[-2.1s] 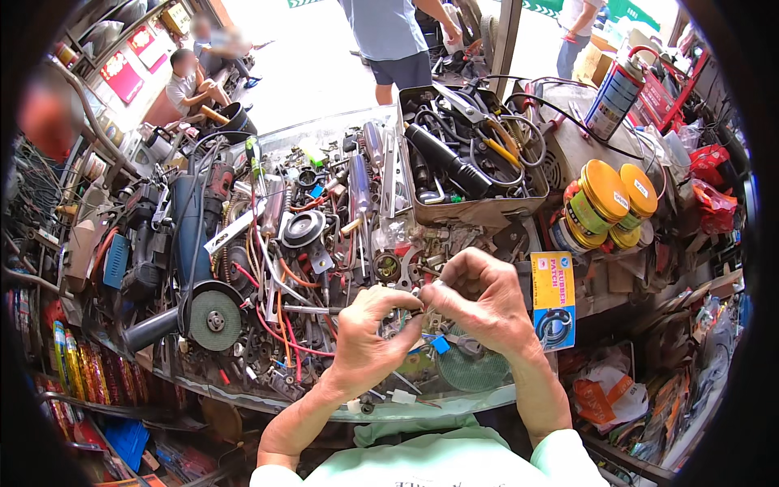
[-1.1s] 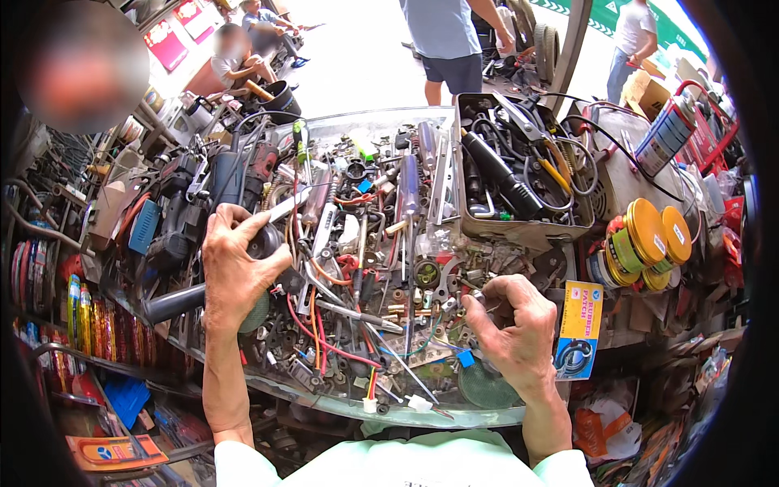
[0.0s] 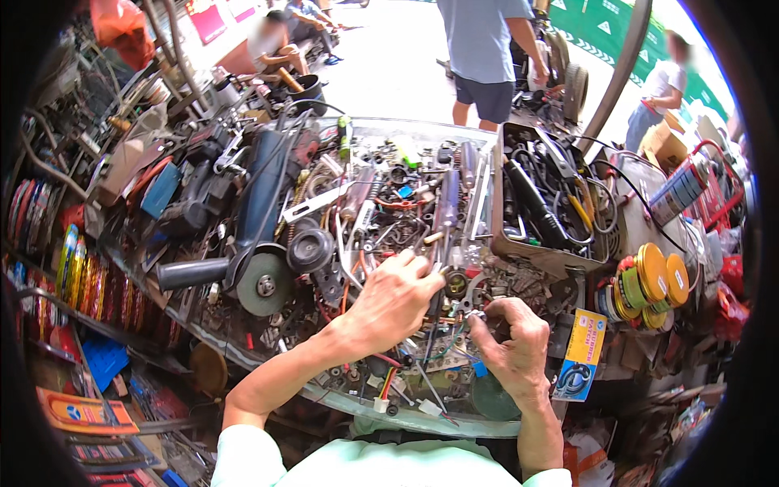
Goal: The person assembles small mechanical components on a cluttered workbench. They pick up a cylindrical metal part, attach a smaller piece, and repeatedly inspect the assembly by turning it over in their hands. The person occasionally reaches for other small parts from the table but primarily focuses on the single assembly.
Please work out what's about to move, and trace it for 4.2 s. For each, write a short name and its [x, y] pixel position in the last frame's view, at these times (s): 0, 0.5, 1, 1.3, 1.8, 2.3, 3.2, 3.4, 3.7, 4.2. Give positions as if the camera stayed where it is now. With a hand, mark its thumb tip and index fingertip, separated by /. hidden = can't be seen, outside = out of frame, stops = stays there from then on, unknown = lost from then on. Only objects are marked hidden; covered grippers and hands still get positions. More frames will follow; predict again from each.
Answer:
small silver metal cylinder: [476, 315] [460, 327] [473, 325] hidden hidden hidden [483, 291] [483, 310] [470, 316] [517, 282]
small brownish metal bushing: hidden hidden hidden hidden hidden hidden [412, 283] [430, 292] [456, 310] [469, 286]
red and orange wire harness with white plugs: [376, 356] [360, 337] [366, 320] [369, 312] [365, 319] stops
slotted silver metal bracket: [363, 222] [363, 222] [363, 222] [363, 222] [363, 222] [381, 225] [376, 236] stops
left hand: [422, 296]/[435, 283] [390, 253]/[391, 238] [358, 287]/[353, 279] [375, 267]/[361, 265] [362, 259]/[362, 254] [381, 253]/[380, 250] [406, 289]/[407, 266] [411, 295]/[431, 277] [448, 325]/[454, 299] [456, 295]/[456, 268]
right hand: [473, 321]/[489, 316] [458, 335]/[473, 326] [471, 334]/[485, 325] [484, 332]/[494, 320] [451, 293]/[448, 279] [419, 275]/[418, 268] [487, 300]/[490, 289] [487, 317]/[489, 301] [470, 328]/[479, 308] [528, 282]/[521, 282]

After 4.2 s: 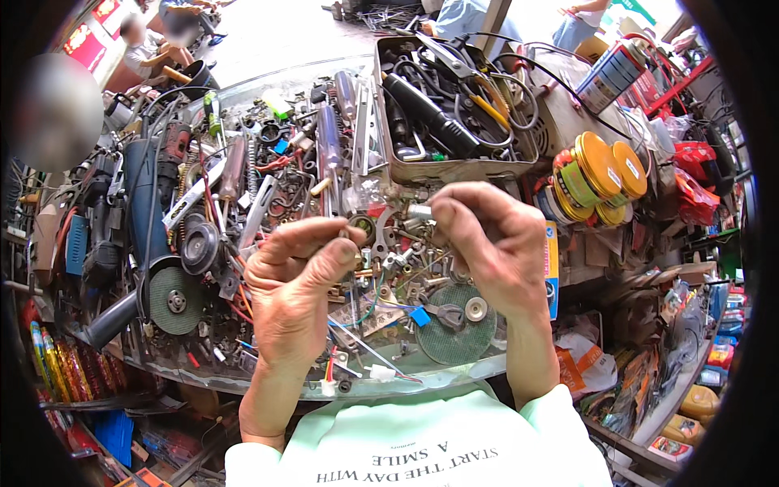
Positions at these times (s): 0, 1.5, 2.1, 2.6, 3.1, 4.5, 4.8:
small brownish metal bushing: [354, 237] [378, 255] [369, 247] [391, 256] hidden hidden hidden
long screwdriver with purple handle: [330, 146] [330, 146] [330, 146] [330, 146] [330, 146] [330, 146] [307, 157]
left hand: [341, 253]/[333, 220] [360, 267]/[378, 238] [342, 246]/[361, 239] [376, 269]/[386, 246] [314, 246]/[319, 235] [349, 180]/[315, 163] [318, 192]/[298, 152]
right hand: [433, 209]/[428, 210] [432, 261]/[442, 255] [424, 264]/[433, 257] [430, 266]/[440, 259] [438, 237]/[438, 224] [400, 265]/[399, 244] [401, 266]/[402, 250]

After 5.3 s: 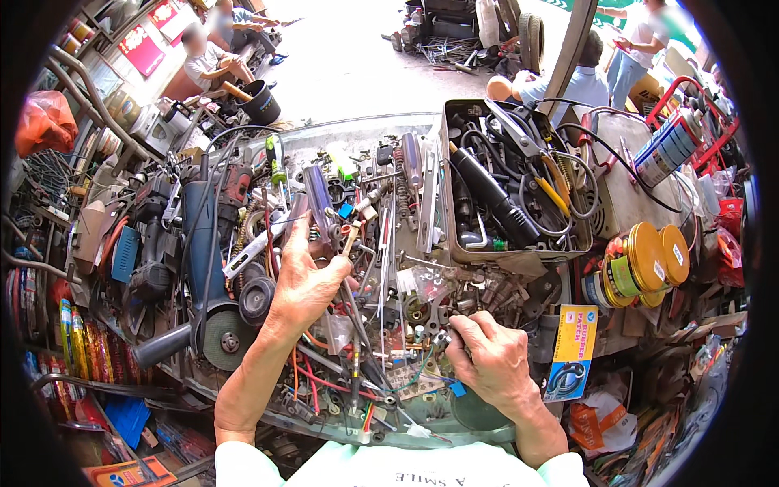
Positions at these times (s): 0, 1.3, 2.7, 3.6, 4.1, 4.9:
long screwdriver with purple handle: [321, 209] [432, 211] stops
slotted silver metal bracket: hidden [294, 256] hidden [285, 289] stops
flat silver slotted bar: [252, 250] [223, 259] [221, 256] [225, 253] [237, 246] [237, 246]
blue connector with black cable: [346, 209] [346, 209] [346, 209] [346, 209] [346, 209] [393, 221]
left hand: [347, 259]/[327, 210] [307, 268]/[297, 220] [295, 252]/[294, 229] [300, 229]/[301, 224] [326, 233]/[326, 213] [407, 304]/[423, 252]

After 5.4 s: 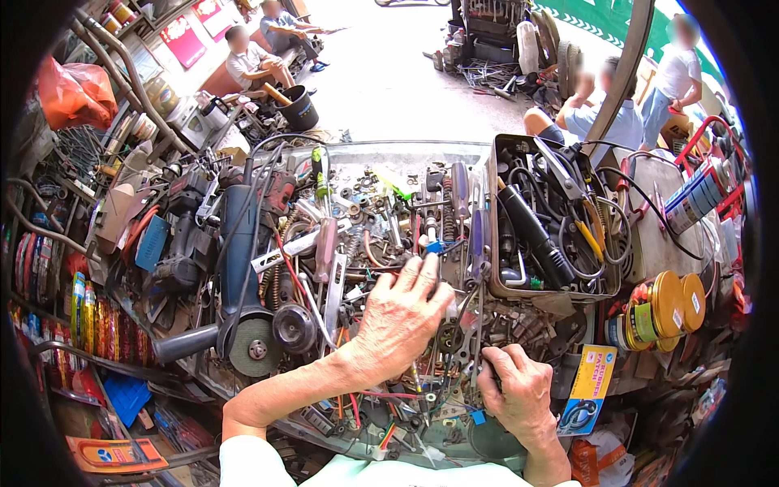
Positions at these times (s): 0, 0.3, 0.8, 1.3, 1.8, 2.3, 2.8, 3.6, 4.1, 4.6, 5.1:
blue connector with black cable: [435, 247] [435, 247] [435, 247] [435, 247] [435, 247] [414, 234] [408, 241] [398, 253] stops
left hand: [428, 309]/[440, 287] [385, 276]/[391, 262] [368, 204]/[367, 200] [388, 196]/[413, 188] [351, 206]/[364, 198] [391, 244]/[390, 234] [415, 226]/[418, 212] [377, 206]/[365, 200] [389, 196]/[393, 189] [466, 179]/[454, 156] [448, 186]/[432, 167]

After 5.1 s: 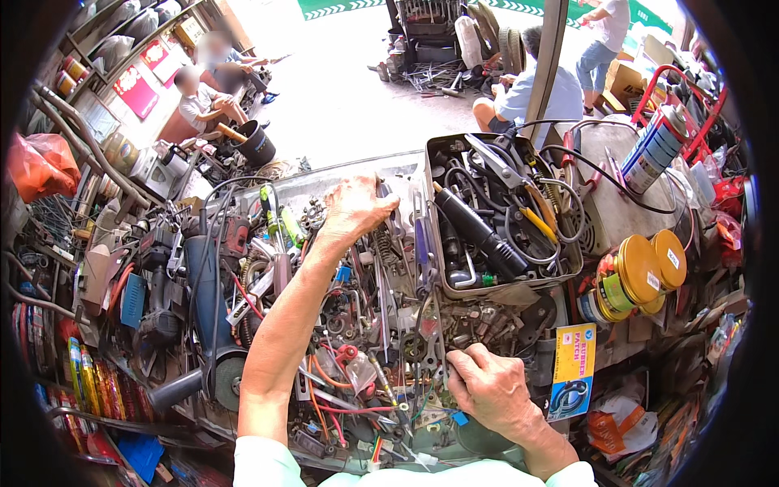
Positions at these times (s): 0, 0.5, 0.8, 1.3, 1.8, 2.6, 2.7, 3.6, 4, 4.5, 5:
small clear plastic bag: [360, 373] [360, 373] [360, 373] [360, 373] [360, 373] [360, 373] [360, 373] [413, 348] [406, 355] stops
brass-colored rod with black tip: [383, 380] [383, 380] [383, 380] [383, 380] [383, 380] hidden hidden hidden [432, 357] [448, 353] [448, 353]
red and orange wire harness with white plugs: [346, 408] [346, 408] [346, 408] [346, 408] [346, 408] [337, 402] [326, 397] [346, 394] [335, 393] [329, 393] [343, 395]
slotted silver metal bracket: [290, 345] [290, 345] [290, 345] [290, 345] [290, 345] [290, 345] [290, 345] [287, 334] [295, 329] [301, 318] [301, 318]
left hand: [392, 200]/[376, 183] [380, 221]/[389, 204] [356, 247]/[366, 231] [367, 281]/[382, 270] [363, 386]/[367, 361] [333, 376]/[329, 369] [326, 375]/[322, 374] [339, 386]/[353, 369] [326, 385]/[322, 377] [321, 384]/[319, 374] [323, 383]/[321, 370]
right hand: [454, 374]/[453, 360] [455, 373]/[455, 358] [455, 371]/[453, 357] [457, 370]/[456, 356] [458, 364]/[457, 350] [395, 394]/[382, 384] [405, 383]/[403, 377] [433, 349]/[419, 327] [415, 399]/[399, 378] [413, 408]/[408, 398] [403, 468]/[396, 457]

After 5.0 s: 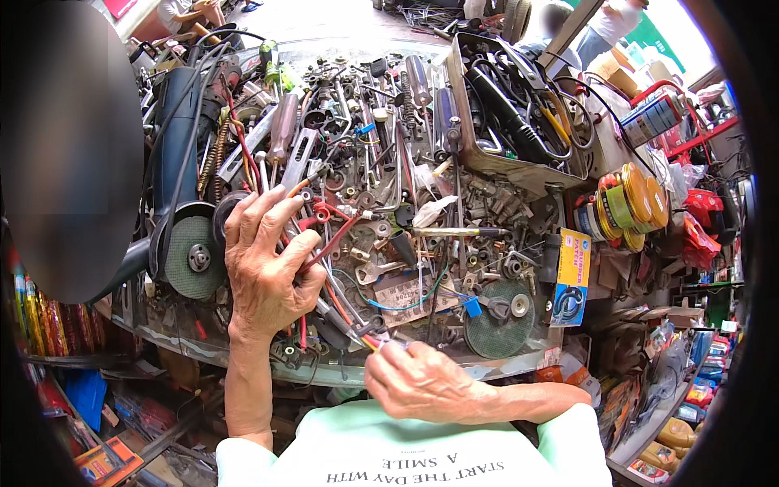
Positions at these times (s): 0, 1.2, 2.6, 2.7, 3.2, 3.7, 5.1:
long screwdriver with purple handle: [447, 122] [447, 122] [447, 122] [447, 122] [441, 125] [428, 107] [338, 118]
red and orange wire harness with white plugs: [326, 280] [348, 283] hidden hidden [347, 296] stops
left hand: [305, 260]/[308, 239] [357, 265]/[324, 208] [359, 213]/[350, 209] [386, 223]/[371, 222] [435, 142]/[433, 123] [410, 128]/[422, 91] [423, 116]/[399, 120]
right hand: [393, 380]/[387, 366] [486, 293]/[492, 273] [444, 304]/[449, 279] [446, 305]/[452, 281] [442, 305]/[449, 283] [450, 294]/[456, 274] [492, 257]/[500, 242]

